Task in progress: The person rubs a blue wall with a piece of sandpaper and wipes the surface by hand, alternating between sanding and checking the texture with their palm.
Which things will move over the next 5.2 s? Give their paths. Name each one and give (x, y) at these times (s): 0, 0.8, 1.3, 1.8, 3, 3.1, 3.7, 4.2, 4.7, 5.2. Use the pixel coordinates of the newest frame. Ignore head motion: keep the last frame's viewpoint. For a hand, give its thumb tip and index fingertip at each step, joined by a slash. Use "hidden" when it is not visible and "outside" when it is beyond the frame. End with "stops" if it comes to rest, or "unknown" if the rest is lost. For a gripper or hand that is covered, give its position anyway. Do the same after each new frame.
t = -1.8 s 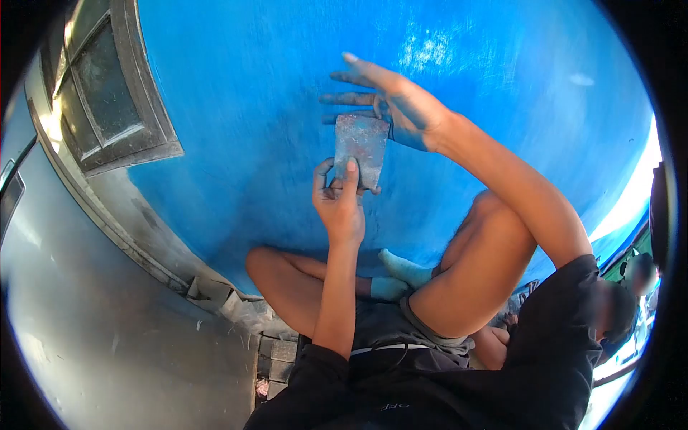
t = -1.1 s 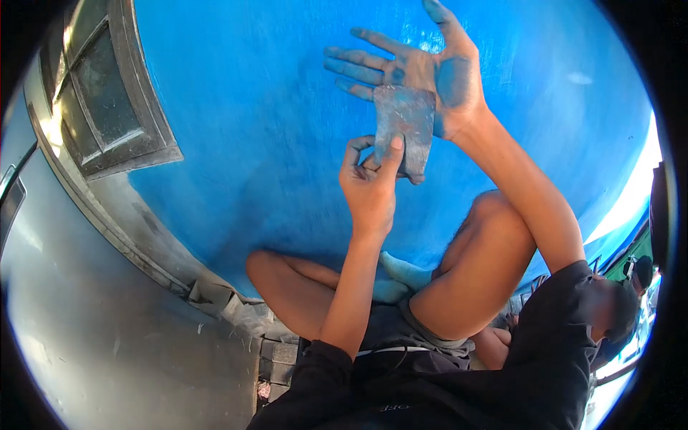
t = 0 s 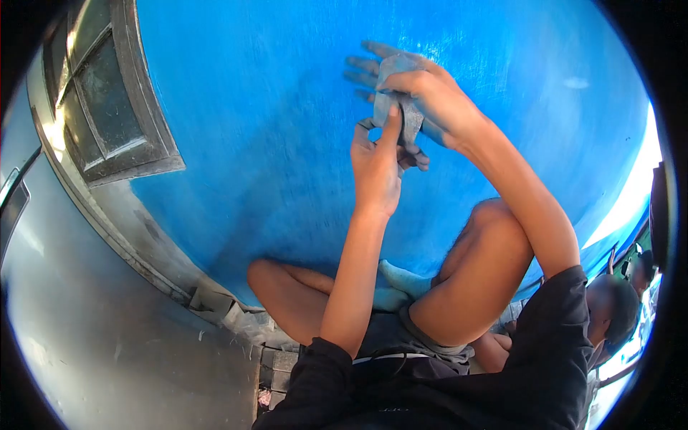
worn gray piece of sandpaper: (399, 97) hidden hidden (396, 72) hidden hidden hidden (425, 38) hidden hidden
left hand: (392, 108)/(391, 120) (421, 274)/(416, 268) (420, 274)/(415, 265) (421, 276)/(416, 267) (420, 270)/(417, 269) stops
right hand: (379, 83)/(366, 47) (389, 61)/(392, 19) (384, 40)/outside (368, 80)/(352, 46) (397, 47)/(388, 11) (392, 66)/(376, 31) (394, 55)/(383, 19) (391, 44)/(379, 9) (385, 71)/(361, 41) (392, 70)/(372, 38)

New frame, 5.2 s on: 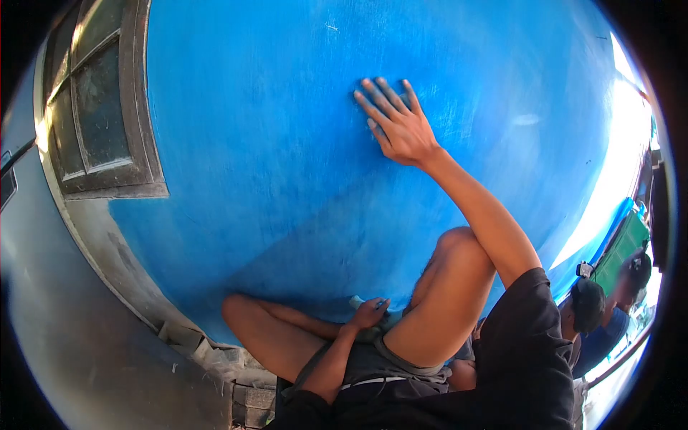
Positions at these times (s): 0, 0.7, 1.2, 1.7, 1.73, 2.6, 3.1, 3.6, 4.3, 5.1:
worn gray piece of sandpaper: hidden hidden hidden (413, 99) (413, 99) hidden hidden hidden hidden (400, 111)
left hand: (391, 302)/(386, 305) (380, 304)/(378, 295) (384, 307)/(381, 295) (385, 309)/(380, 298) (385, 308)/(380, 298) (385, 310)/(381, 299) (386, 309)/(382, 299) (384, 295)/(378, 286) (382, 301)/(375, 289) (352, 235)/(302, 218)
right hand: (373, 121)/(359, 92) (372, 102)/(364, 70) (372, 114)/(363, 83) (385, 102)/(383, 70) (385, 102)/(383, 70) (388, 95)/(388, 62) (381, 106)/(378, 74) (391, 100)/(388, 68) (368, 132)/(349, 107) (379, 121)/(367, 92)

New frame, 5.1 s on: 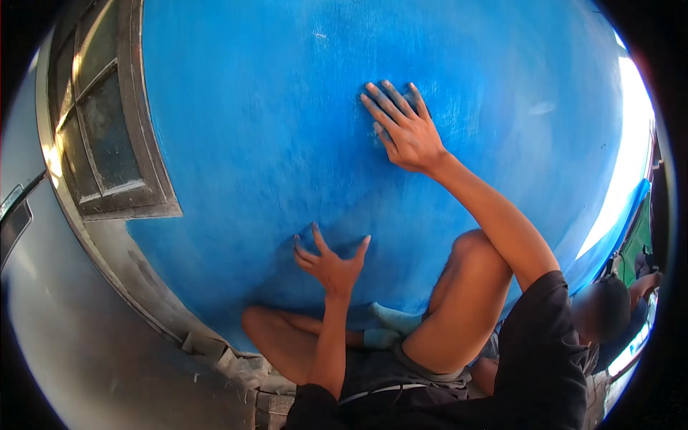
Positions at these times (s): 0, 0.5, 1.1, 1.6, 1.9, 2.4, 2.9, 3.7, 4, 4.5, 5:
worn gray piece of sandpaper: (400, 114) (402, 113) (405, 108) (403, 102) (404, 99) (407, 95) (410, 90) hidden hidden hidden (410, 99)
left hand: (364, 243)/(312, 230) (366, 234)/(310, 216) (371, 232)/(308, 211) (365, 224)/(292, 213) (361, 225)/(309, 210) (350, 210)/(303, 197) (378, 299)/(371, 290) (382, 317)/(377, 303) (383, 319)/(377, 301) (383, 319)/(376, 301) (371, 321)/(375, 302)
right hand: (380, 127)/(364, 98) (381, 123)/(366, 94) (384, 111)/(369, 79) (377, 108)/(365, 77) (384, 97)/(379, 61) (382, 103)/(376, 67) (385, 96)/(379, 64) (359, 132)/(339, 107) (363, 132)/(344, 104) (385, 101)/(376, 69) (383, 113)/(370, 82)

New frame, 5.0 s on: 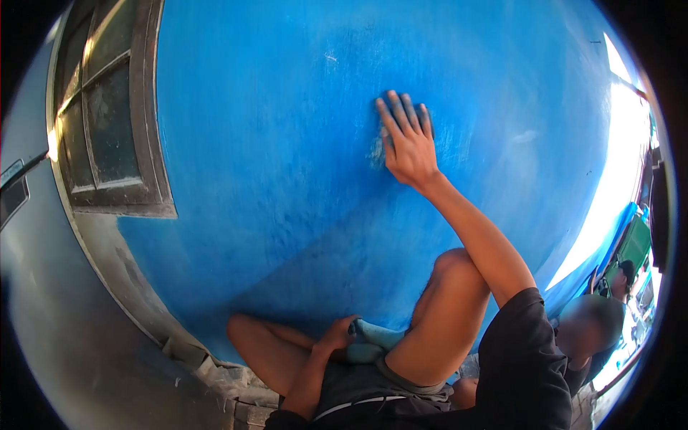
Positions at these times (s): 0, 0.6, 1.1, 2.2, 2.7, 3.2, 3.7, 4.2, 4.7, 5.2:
worn gray piece of sandpaper: (409, 126) (406, 133) (387, 140) hidden (385, 146) hidden hidden hidden hidden hidden
left hand: (355, 335)/(359, 317) (359, 316)/(351, 315) (356, 320)/(350, 317) (350, 322)/(351, 314) (351, 325)/(350, 316) (356, 325)/(354, 317) stops
right hand: (382, 137)/(373, 107) (378, 141)/(367, 114) (361, 148)/(350, 120) unknown

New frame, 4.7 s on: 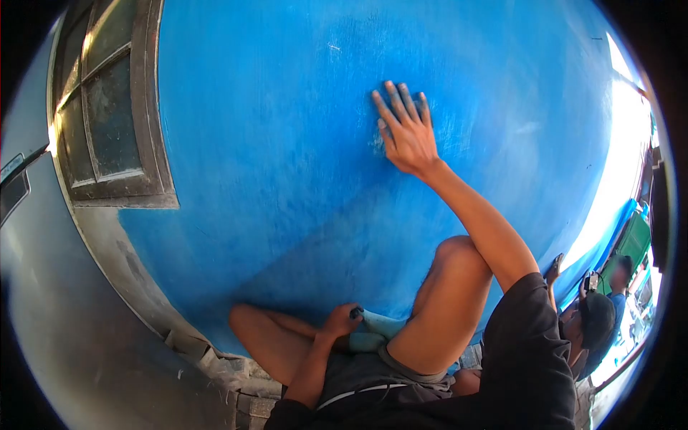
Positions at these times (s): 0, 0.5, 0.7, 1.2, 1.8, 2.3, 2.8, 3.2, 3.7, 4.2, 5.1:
right hand: (382, 123)/(373, 95) (371, 151)/(356, 124) (364, 163)/(342, 144) (360, 154)/(343, 131) (382, 144)/(366, 119) (373, 158)/(352, 138) (374, 137)/(360, 111) (363, 158)/(343, 138) (383, 122)/(373, 94) (368, 152)/(349, 128) unknown

